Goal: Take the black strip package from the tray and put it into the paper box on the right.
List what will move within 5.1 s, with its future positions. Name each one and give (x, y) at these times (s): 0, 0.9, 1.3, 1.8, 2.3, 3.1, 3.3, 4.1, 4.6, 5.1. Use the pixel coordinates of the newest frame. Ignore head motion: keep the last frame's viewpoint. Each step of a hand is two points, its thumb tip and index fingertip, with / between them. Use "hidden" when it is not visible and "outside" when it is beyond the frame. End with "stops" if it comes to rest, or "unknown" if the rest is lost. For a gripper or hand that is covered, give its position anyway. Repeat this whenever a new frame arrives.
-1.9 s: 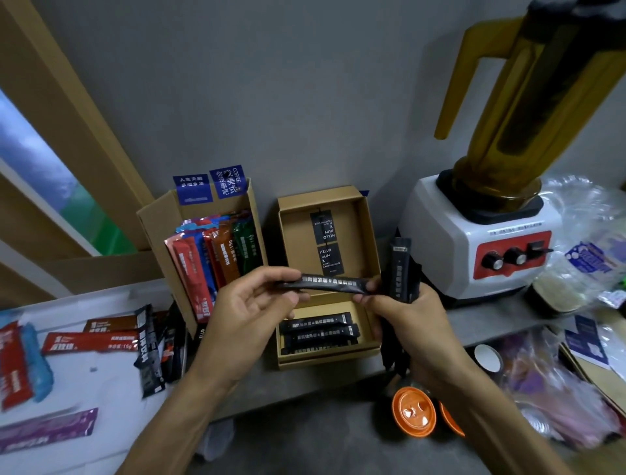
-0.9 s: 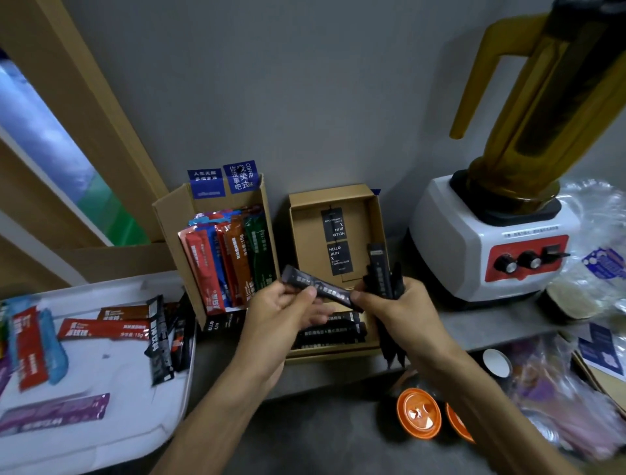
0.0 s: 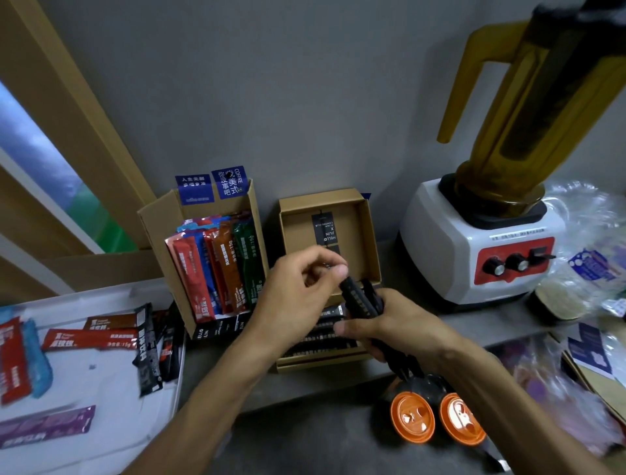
bunch of black stick packets: (377, 323) (383, 328) (389, 324) (402, 323) (378, 330) (395, 335) (391, 335) (368, 335) (399, 339) (398, 322)
black stick packet: (352, 294) (316, 275) (331, 314) (323, 314) hidden hidden hidden hidden hidden hidden
black stick packet with red mark: hidden hidden hidden hidden (355, 311) (331, 300) (324, 317) (322, 336) stops
black stick packet: hidden hidden hidden hidden hidden hidden hidden (343, 317) (329, 297) (320, 294)
left hand: (345, 266)/(350, 260) (324, 290)/(327, 297) (328, 306)/(335, 301) (325, 334)/(329, 333) (348, 289)/(347, 294) (311, 303)/(316, 291) (306, 303)/(306, 313) (342, 288)/(344, 292) (284, 275)/(302, 276) (285, 291)/(289, 270)
right hand: (336, 329)/(345, 325) (342, 312)/(346, 318) (352, 321)/(356, 318) (381, 285)/(369, 299) (347, 315)/(337, 308) (361, 306)/(356, 299) (357, 304)/(353, 315) (331, 331)/(330, 326) (361, 305)/(347, 307) (366, 302)/(357, 290)

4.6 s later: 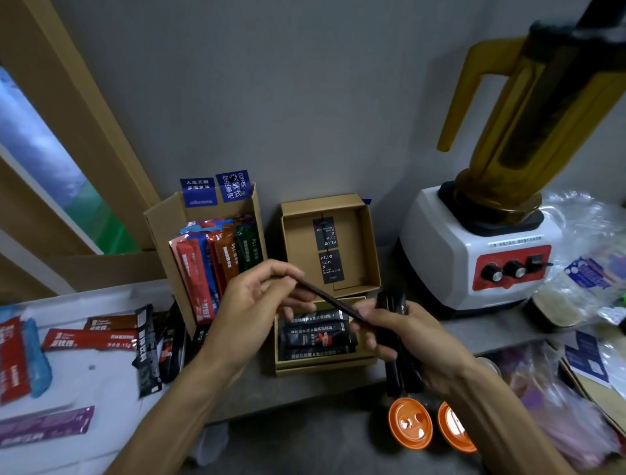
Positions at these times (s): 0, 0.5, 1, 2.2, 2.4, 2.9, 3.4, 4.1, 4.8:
bunch of black stick packets: (398, 343) (398, 326) (399, 321) (402, 335) (401, 321) (400, 323) (405, 321) (400, 331) (405, 304)
black stick packet: (331, 300) (322, 296) (337, 300) (327, 313) (334, 313) (334, 313) (334, 313) hidden hidden
black stick packet: hidden hidden hidden hidden (387, 326) (348, 294) (334, 295) (322, 341) (321, 340)
left hand: (286, 277)/(303, 279) (286, 294)/(291, 273) (328, 300)/(334, 283) (317, 320)/(317, 306) (337, 312)/(337, 317) (314, 309)/(325, 289) (303, 301)/(308, 279) (328, 331)/(326, 320) (310, 295)/(319, 308)
right hand: (361, 308)/(347, 310) (366, 306)/(357, 293) (368, 297)/(360, 289) (382, 286)/(377, 304) (401, 277)/(382, 285) (381, 276)/(366, 284) (375, 292)/(369, 286) (386, 286)/(370, 303) (403, 262)/(375, 273)

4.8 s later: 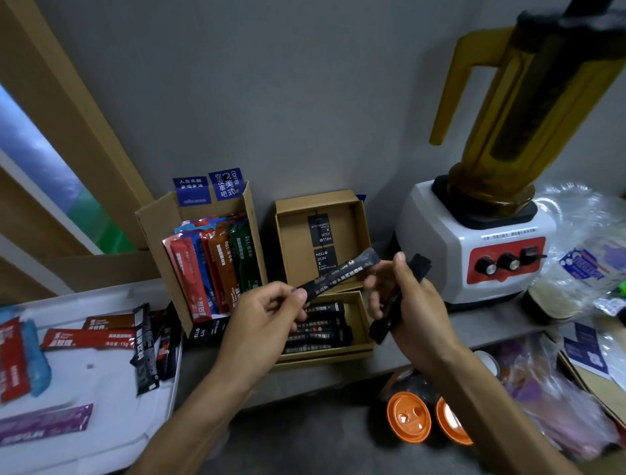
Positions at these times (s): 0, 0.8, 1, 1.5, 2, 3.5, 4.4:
bunch of black stick packets: (398, 299) (373, 304) (392, 317) (392, 311) (404, 316) (399, 311) hidden
black stick packet: (337, 275) (326, 287) (325, 288) (321, 303) (318, 316) stops
left hand: (302, 291)/(311, 303) (314, 264)/(320, 274) (298, 276)/(292, 280) (301, 291)/(303, 274) (314, 308)/(313, 309) (316, 316)/(320, 306) (315, 306)/(318, 292)
right hand: (395, 256)/(368, 268) (335, 304)/(330, 306) (354, 299)/(345, 301) (353, 301)/(349, 297) (374, 293)/(365, 289) (402, 279)/(384, 298) (375, 285)/(371, 288)

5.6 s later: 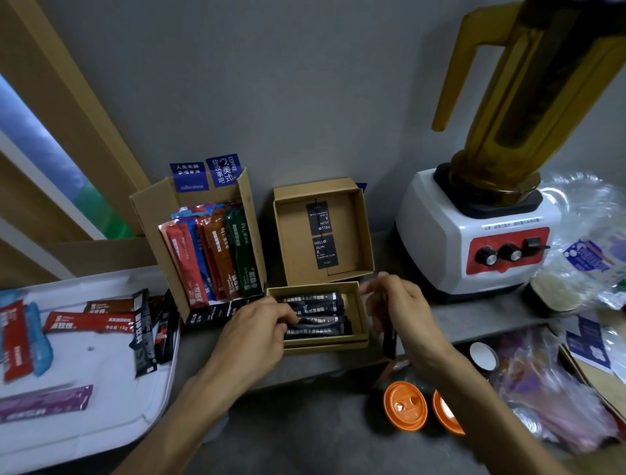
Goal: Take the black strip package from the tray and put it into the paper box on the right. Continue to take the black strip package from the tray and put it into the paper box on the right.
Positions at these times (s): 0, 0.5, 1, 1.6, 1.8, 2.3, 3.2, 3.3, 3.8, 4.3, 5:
black stick packet: (388, 318) (380, 288) (337, 298) (305, 297) (304, 298) (297, 300) (297, 300) (297, 300) (297, 300) (297, 300) hidden
bunch of black stick packets: (165, 333) (165, 333) (165, 333) (165, 333) (165, 333) (165, 333) (157, 329) (152, 335) (174, 341) (276, 350) (382, 308)
black stick packet: hidden hidden hidden hidden hidden (134, 325) (89, 321) (79, 328) (121, 372) hidden hidden
black stick packet: hidden hidden hidden hidden hidden hidden hidden hidden (108, 311) (150, 298) (305, 307)
left hand: (288, 316)/(303, 309) (299, 304)/(302, 291) (299, 305)/(297, 290) (244, 316)/(249, 305) (210, 337)/(214, 330) (125, 344)/(109, 343) (93, 349)/(80, 361) (84, 357)/(66, 370) (115, 390)/(106, 396) (153, 318)/(154, 322) (275, 326)/(277, 318)
right hand: (381, 274)/(360, 294) (393, 278)/(373, 279) (365, 307)/(356, 281) (335, 284)/(333, 281) (328, 293)/(325, 287) (163, 358)/(162, 361) (137, 367)/(146, 368) (130, 371)/(142, 359) (119, 341)/(128, 355) (248, 330)/(239, 324) (340, 289)/(336, 302)

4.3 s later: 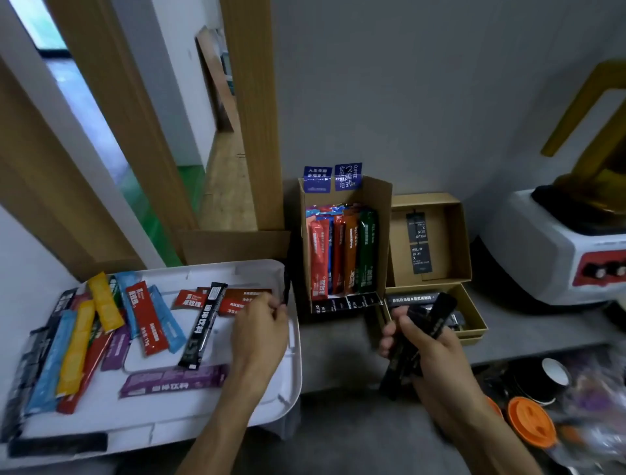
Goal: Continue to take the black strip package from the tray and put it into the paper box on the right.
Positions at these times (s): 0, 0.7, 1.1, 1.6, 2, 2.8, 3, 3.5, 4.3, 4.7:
bunch of black stick packets: (419, 341) (520, 307) (517, 299) (499, 306) (489, 286) (512, 304) (519, 288) (517, 280) (508, 291) (478, 276)
black stick packet: (286, 286) (471, 299) (468, 293) (456, 291) (442, 291) (428, 297) (457, 293) hidden hidden hidden
black stick packet: hidden hidden hidden hidden hidden hidden (515, 300) (481, 275) (486, 272) (440, 282)
left hand: (281, 306)/(282, 310) (430, 316)/(436, 308) (448, 296)/(438, 283) (448, 293)/(433, 281) (425, 290)/(433, 284) (417, 316)/(420, 299) (458, 297)/(459, 289) (456, 294)/(462, 282) (471, 295)/(469, 293) (417, 274)/(418, 277)
right hand: (403, 319)/(390, 313) (495, 286)/(490, 297) (492, 289)/(488, 278) (474, 282)/(469, 272) (466, 279)/(468, 286) (498, 277)/(499, 292) (519, 255)/(495, 270) (519, 250)/(485, 272) (485, 284)/(495, 291) (462, 274)/(463, 279)

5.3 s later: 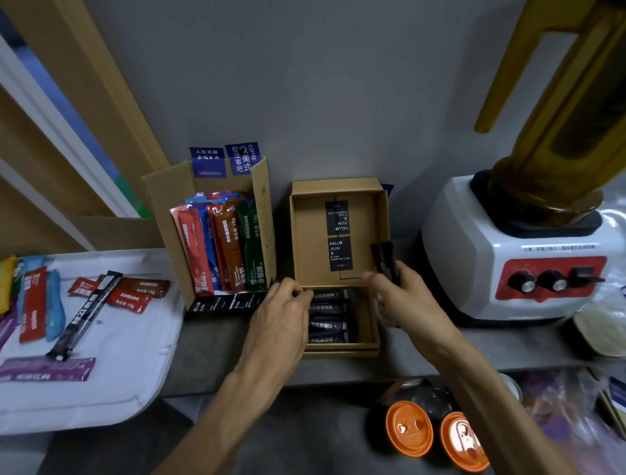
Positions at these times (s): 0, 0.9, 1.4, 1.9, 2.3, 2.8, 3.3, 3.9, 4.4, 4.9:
black stick packet: hidden (335, 304) (336, 289) (318, 296) (321, 302) (319, 299) stops
black stick packet with red mark: hidden (375, 291) (373, 288) (370, 293) (370, 294) (329, 305) (310, 330) (311, 330) stops
left hand: (310, 305)/(313, 293) (307, 291)/(314, 298) (318, 300)/(319, 297) (287, 302)/(282, 317) (306, 310)/(307, 296) (303, 294)/(308, 298) (285, 315)/(278, 318) (291, 324)/(286, 328) (23, 369)/(28, 363) outside
right hand: (365, 273)/(365, 275) (353, 302)/(338, 295) (339, 302)/(338, 312) (351, 302)/(351, 304) (345, 297)/(360, 295) (361, 314)/(350, 295) (339, 321)/(335, 320) (328, 324)/(328, 317) (56, 370)/(64, 371) (34, 370)/(45, 365)

